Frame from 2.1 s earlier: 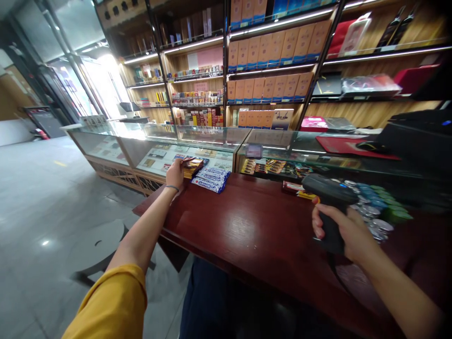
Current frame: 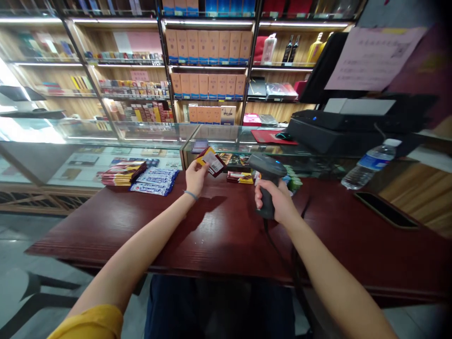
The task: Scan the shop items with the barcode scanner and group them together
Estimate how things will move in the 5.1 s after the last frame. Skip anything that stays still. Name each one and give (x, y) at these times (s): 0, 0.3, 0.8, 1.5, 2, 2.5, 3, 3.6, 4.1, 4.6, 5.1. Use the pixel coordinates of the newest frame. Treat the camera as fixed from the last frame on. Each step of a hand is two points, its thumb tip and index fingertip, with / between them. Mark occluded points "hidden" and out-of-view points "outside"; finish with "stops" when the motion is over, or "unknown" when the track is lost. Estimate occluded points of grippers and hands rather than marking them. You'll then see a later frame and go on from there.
black handheld barcode scanner: (267, 176) (276, 172) (280, 169) (279, 171) (262, 179) (246, 190) (244, 190) (245, 190) (247, 187) (245, 187) (255, 182)
maroon and yellow snack packet: (210, 162) (236, 162) (247, 173) (247, 173) (237, 173) hidden hidden hidden hidden hidden hidden
maroon and yellow snack packet: hidden hidden hidden hidden hidden (123, 166) (124, 168) (126, 166) (183, 160) (187, 162) (190, 161)
left hand: (210, 163)/(207, 162) (230, 168)/(233, 165) (242, 177)/(247, 178) (240, 179)/(248, 173) (197, 170)/(199, 168) (136, 173)/(139, 170) (124, 182)/(131, 169) (132, 171)/(130, 167) (187, 163)/(183, 160) (189, 165)/(187, 161) (192, 164)/(187, 162)
right hand: (258, 180)/(260, 185) (267, 174)/(268, 177) (272, 172)/(272, 174) (268, 174)/(269, 177) (252, 183)/(254, 189) (235, 196)/(237, 198) (234, 195)/(235, 198) (235, 195)/(236, 196) (238, 192)/(239, 191) (236, 194)/(239, 196) (245, 187)/(249, 196)

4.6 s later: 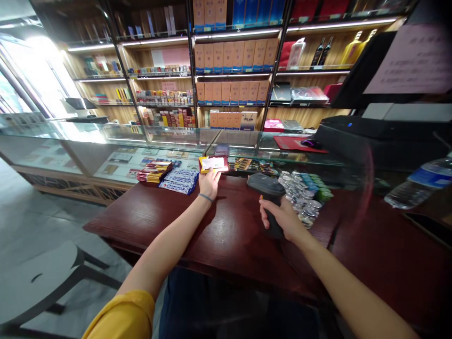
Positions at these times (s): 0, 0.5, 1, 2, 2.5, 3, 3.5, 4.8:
black handheld barcode scanner: (268, 193) (280, 188) (302, 181) (307, 180) (301, 182) (277, 192) (274, 193) (273, 192)
maroon and yellow snack packet: (213, 165) (216, 164) (252, 158) (267, 178) (264, 177) hidden hidden hidden
maroon and yellow snack packet: hidden hidden hidden hidden hidden (159, 165) (160, 167) (218, 167)
left hand: (212, 168)/(210, 164) (215, 167)/(211, 165) (243, 167)/(245, 161) (265, 184)/(268, 181) (235, 173)/(238, 170) (165, 170)/(168, 166) (155, 179)/(161, 170) (217, 171)/(212, 168)
right hand: (259, 199)/(261, 202) (269, 193)/(273, 202) (291, 183)/(292, 184) (296, 180)/(298, 182) (288, 183)/(289, 186) (265, 196)/(266, 200) (263, 198)/(263, 201) (262, 196)/(267, 204)

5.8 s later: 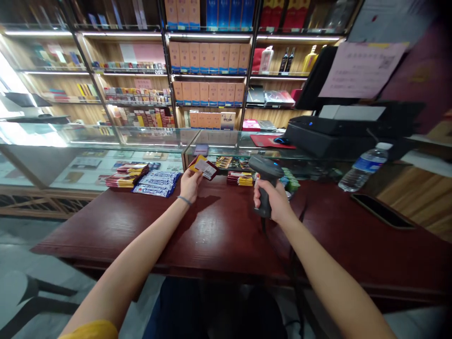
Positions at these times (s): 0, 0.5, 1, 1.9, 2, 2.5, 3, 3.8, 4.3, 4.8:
black handheld barcode scanner: (265, 177) (276, 171) (277, 171) (270, 176) (268, 176) (260, 182) (250, 187) (254, 184) stops
maroon and yellow snack packet: (203, 168) (240, 169) (245, 174) (239, 173) (239, 173) (239, 173) hidden hidden hidden hidden
maroon and yellow snack packet: hidden hidden hidden hidden hidden (128, 169) (129, 172) (120, 164) (186, 156) (205, 161)
left hand: (202, 170)/(199, 168) (235, 174)/(240, 171) (243, 178)/(249, 174) (196, 169)/(199, 165) (180, 170)/(183, 166) (120, 181)/(125, 171) (126, 185)/(133, 176) (121, 169)/(118, 167) (185, 160)/(182, 158) (203, 165)/(200, 161)
right hand: (256, 180)/(258, 182) (268, 174)/(270, 178) (270, 173)/(270, 175) (261, 178)/(261, 179) (258, 180)/(259, 182) (249, 186)/(251, 189) (239, 194)/(240, 193) (244, 188)/(245, 190) (245, 186)/(249, 195) (243, 188)/(245, 191)

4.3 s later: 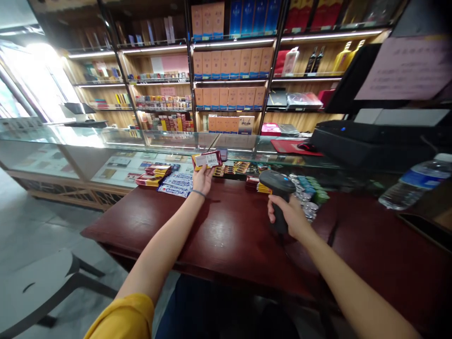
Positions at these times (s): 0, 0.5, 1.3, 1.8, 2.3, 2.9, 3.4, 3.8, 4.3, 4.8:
black handheld barcode scanner: (278, 192) (274, 192) (297, 185) (301, 183) (299, 184) (275, 190) (262, 194) (260, 193) (262, 187) (273, 182)
maroon and yellow snack packet: (208, 160) (225, 166) (256, 166) (266, 177) (269, 176) (255, 177) hidden hidden hidden hidden
maroon and yellow snack packet: hidden hidden hidden hidden hidden hidden hidden (149, 176) (160, 167) (215, 160)
left hand: (206, 164)/(203, 162) (223, 170)/(220, 166) (252, 172)/(252, 168) (266, 188)/(270, 183) (262, 186)/(266, 179) (180, 174)/(183, 171) (149, 183)/(155, 176) (152, 183)/(156, 180) (157, 170)/(157, 166) (211, 162)/(205, 160)
right hand: (268, 194)/(272, 203) (265, 196)/(267, 198) (285, 185)/(287, 190) (290, 183)/(291, 188) (287, 184)/(289, 188) (264, 193)/(265, 195) (251, 198)/(252, 200) (250, 197)/(250, 200) (252, 190)/(253, 191) (263, 185)/(264, 187)

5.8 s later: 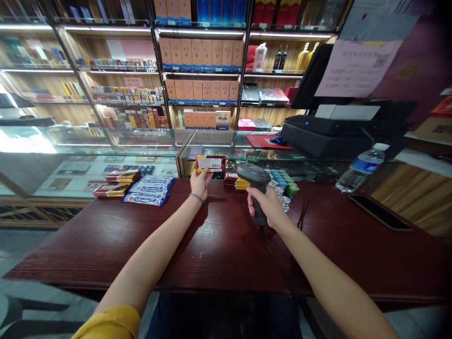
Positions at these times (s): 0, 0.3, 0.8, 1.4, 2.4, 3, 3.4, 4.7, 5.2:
black handheld barcode scanner: (255, 184) (266, 178) (272, 176) (272, 176) (241, 196) (241, 196) (245, 192) (243, 192) (251, 187)
maroon and yellow snack packet: (211, 164) (224, 160) (242, 172) (241, 174) hidden hidden hidden hidden hidden
maroon and yellow snack packet: hidden hidden hidden hidden hidden (108, 191) (112, 172) (198, 167) (200, 166)
left hand: (208, 167)/(204, 167) (220, 166)/(221, 164) (241, 178)/(246, 178) (242, 180)/(249, 175) (118, 188)/(123, 182) (112, 195)/(118, 190) (107, 178)/(107, 177) (195, 171)/(190, 171) (196, 170)/(189, 171)
right hand: (246, 187)/(251, 191) (256, 180)/(260, 186) (264, 176)/(267, 180) (262, 177)/(265, 184) (230, 201)/(232, 201) (231, 201)/(232, 200) (233, 197)/(237, 200) (234, 197)/(238, 198) (241, 192)/(245, 194)

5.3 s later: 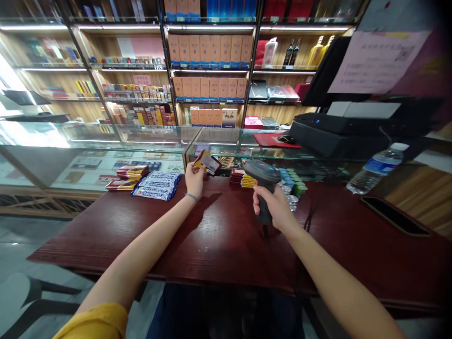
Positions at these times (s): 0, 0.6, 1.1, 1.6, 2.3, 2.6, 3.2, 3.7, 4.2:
black handheld barcode scanner: (263, 182) (282, 174) (284, 174) (280, 174) (261, 184) stops
maroon and yellow snack packet: (207, 163) (244, 166) (249, 171) (240, 171) stops
maroon and yellow snack packet: hidden hidden hidden hidden hidden (115, 184) (112, 178) (160, 155) (207, 160)
left hand: (206, 165)/(200, 165) (243, 173)/(246, 171) (251, 177)/(256, 173) (233, 173)/(237, 168) (124, 183)/(131, 176) (123, 189)/(133, 180) (119, 183)/(123, 176) (154, 158)/(149, 152) (204, 163)/(197, 163)
right hand: (252, 186)/(256, 191) (272, 175)/(274, 178) (273, 175)/(275, 177) (269, 177)/(271, 179) (249, 188)/(253, 194) (246, 190)/(252, 197) (248, 188)/(252, 195) (251, 187)/(255, 196) (250, 187)/(256, 192)

